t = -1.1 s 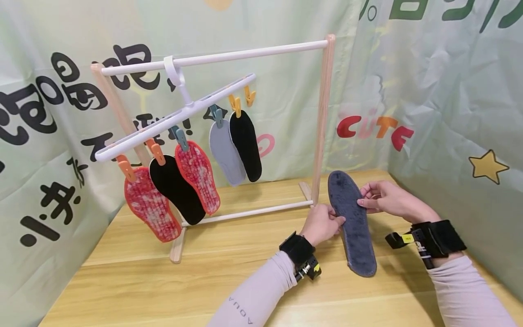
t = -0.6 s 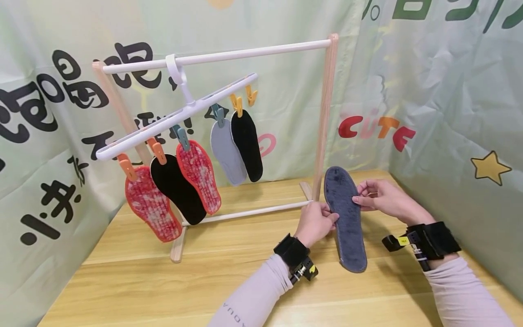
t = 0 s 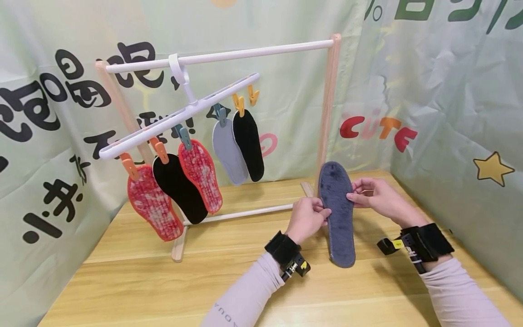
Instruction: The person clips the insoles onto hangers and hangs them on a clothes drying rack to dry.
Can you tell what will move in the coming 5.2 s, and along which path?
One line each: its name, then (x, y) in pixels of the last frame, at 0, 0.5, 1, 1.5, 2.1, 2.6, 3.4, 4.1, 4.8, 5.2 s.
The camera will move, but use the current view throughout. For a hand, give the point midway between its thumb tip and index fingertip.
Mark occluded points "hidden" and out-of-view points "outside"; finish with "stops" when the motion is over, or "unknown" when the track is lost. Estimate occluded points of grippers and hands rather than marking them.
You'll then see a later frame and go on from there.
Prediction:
dark gray plush insole: (338, 213) (328, 211) (317, 208) (305, 204) (292, 195) (288, 188) (280, 173) (276, 165) (270, 164) (268, 165)
left hand: (334, 212) (325, 210) (314, 208) (302, 204) (291, 195) (286, 190) (277, 175) (272, 168) (267, 168) (265, 168)
right hand: (353, 195) (344, 195) (335, 193) (324, 189) (311, 181) (306, 174) (296, 157) (283, 122) (265, 97) (260, 96)

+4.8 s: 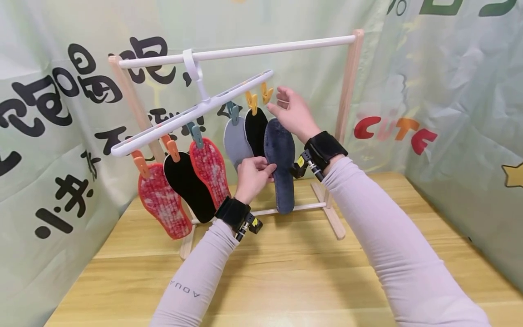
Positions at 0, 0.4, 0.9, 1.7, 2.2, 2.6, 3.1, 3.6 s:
left hand: (278, 168) (276, 168) (277, 168) (279, 172) (278, 176) (281, 177) (284, 177) unknown

